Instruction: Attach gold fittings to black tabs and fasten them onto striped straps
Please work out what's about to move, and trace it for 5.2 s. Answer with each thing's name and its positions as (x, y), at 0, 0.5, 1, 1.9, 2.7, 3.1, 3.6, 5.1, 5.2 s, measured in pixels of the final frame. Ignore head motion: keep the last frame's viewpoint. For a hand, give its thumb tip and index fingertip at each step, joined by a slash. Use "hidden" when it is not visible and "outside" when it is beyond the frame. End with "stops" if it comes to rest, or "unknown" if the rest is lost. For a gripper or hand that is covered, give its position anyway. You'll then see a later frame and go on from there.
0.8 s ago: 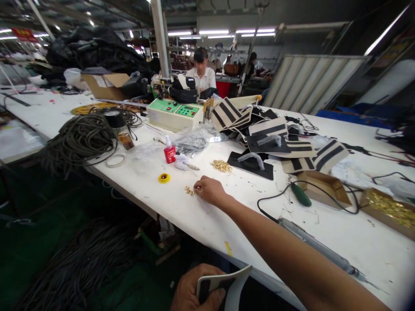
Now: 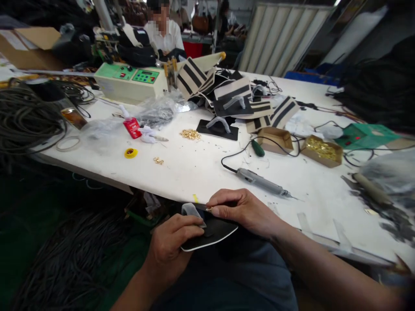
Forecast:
beige and black striped panel with wrapped handle: (206, 230) (249, 271) (261, 282) (253, 263) (231, 237) (228, 236) (225, 236) (231, 230) (230, 230)
gold ring fitting: (209, 208) (252, 258) (263, 268) (251, 253) hidden hidden hidden hidden hidden
left hand: (196, 236)/(204, 234) (232, 266)/(247, 264) (240, 273)/(259, 273) (247, 259)/(261, 263) (238, 203)/(235, 200) (233, 201)/(238, 191) (235, 202)/(238, 195) stops
right hand: (212, 211)/(207, 207) (257, 258)/(252, 260) (267, 267)/(260, 274) (258, 263)/(249, 256) (245, 200)/(254, 208) (242, 198)/(244, 204) (243, 194)/(240, 194) (316, 186)/(312, 187) (314, 185)/(312, 187)

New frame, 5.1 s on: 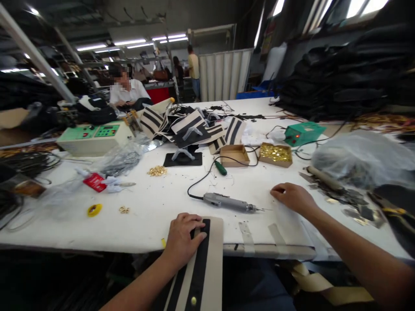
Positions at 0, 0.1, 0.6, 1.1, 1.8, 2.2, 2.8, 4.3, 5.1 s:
beige and black striped panel with wrapped handle: (198, 272) (198, 272) (197, 279) (196, 281) (194, 280) (194, 281) (195, 282) (196, 285) (195, 286)
gray electric screwdriver: (228, 203) (228, 203) (228, 203) (228, 203) (228, 203) (228, 203) (228, 203) (222, 195) (214, 201)
gold screw stud: hidden hidden hidden (215, 222) (200, 227) stops
right hand: (273, 192)/(272, 193) (272, 191)/(272, 193) (271, 189)/(272, 192) (220, 219)/(221, 223) (203, 228)/(202, 232) (203, 228)/(204, 230) (203, 227)/(202, 229) (190, 208)/(198, 210) (188, 213)/(193, 219)

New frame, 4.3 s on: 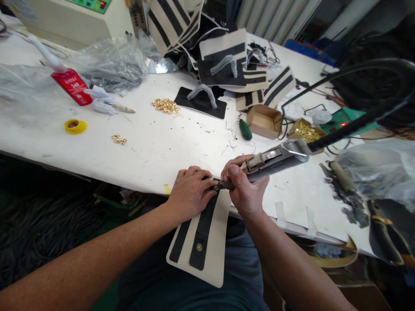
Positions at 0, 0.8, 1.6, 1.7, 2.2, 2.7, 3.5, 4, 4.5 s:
beige and black striped panel with wrapped handle: (201, 235) (200, 235) (203, 226) (204, 226) (232, 254) (231, 258) (214, 228) (217, 231) (232, 238)
gray electric screwdriver: (269, 162) (251, 165) (250, 162) (253, 166) (257, 170) stops
gold ring fitting: hidden hidden hidden hidden hidden (248, 282) (223, 249) (224, 253) (236, 291)
gold screw stud: (217, 186) (215, 188) (219, 192) (220, 192) (236, 211) hidden hidden hidden hidden
left hand: (214, 191)/(217, 185) (216, 191)/(215, 186) (216, 195)/(211, 193) (215, 195)/(212, 194) (225, 236)/(218, 232) (221, 265)/(221, 235) (210, 238)/(212, 220) (210, 236)/(213, 216) (207, 240)/(211, 206)
right hand: (229, 165)/(231, 169) (218, 169)/(222, 178) (253, 166)/(255, 161) (254, 173)/(257, 164) (250, 206)/(240, 203) outside/(251, 293) (230, 258)/(220, 253) (230, 277)/(230, 271) (258, 268)/(255, 268)

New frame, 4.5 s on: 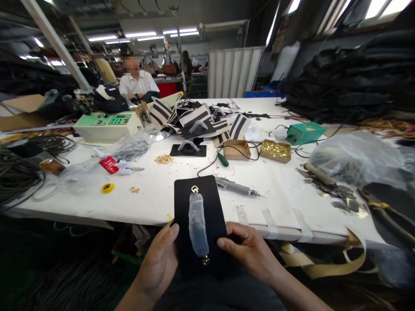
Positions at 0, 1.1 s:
beige and black striped panel with wrapped handle: (200, 226) (204, 234)
gold ring fitting: (206, 259) (205, 221)
left hand: (180, 224)/(187, 211) (196, 230)/(203, 222)
right hand: (218, 242)/(225, 250) (206, 226)/(210, 225)

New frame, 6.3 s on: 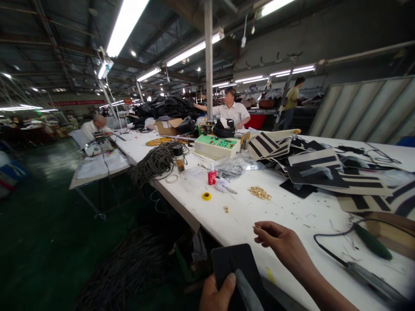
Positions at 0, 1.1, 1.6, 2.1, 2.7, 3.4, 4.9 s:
beige and black striped panel with wrapped handle: (239, 278) outside outside outside outside outside outside
gold ring fitting: (255, 227) outside outside outside hidden hidden hidden
left hand: (234, 269)/(237, 268) outside outside outside outside/(327, 300) outside/(343, 307) outside
right hand: (252, 226)/(251, 228) outside outside outside outside outside outside

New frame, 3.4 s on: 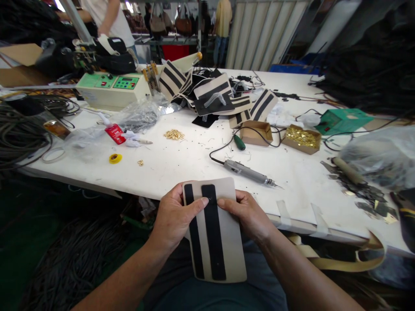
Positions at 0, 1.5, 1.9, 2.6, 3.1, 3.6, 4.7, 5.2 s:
beige and black striped panel with wrapped handle: (215, 231) (231, 239) (222, 230) (213, 229) (209, 227) (210, 222) hidden hidden
left hand: (208, 199)/(201, 190) (226, 195)/(218, 191) (223, 194)/(216, 191) (213, 191)/(211, 188) (212, 191)/(210, 185) (214, 195)/(216, 192) unknown
right hand: (218, 200)/(214, 202) (230, 196)/(223, 197) (227, 196)/(231, 199) (220, 191)/(221, 195) (219, 193)/(219, 190) (219, 195)/(219, 187) (315, 138)/(316, 137) (303, 136)/(305, 137)

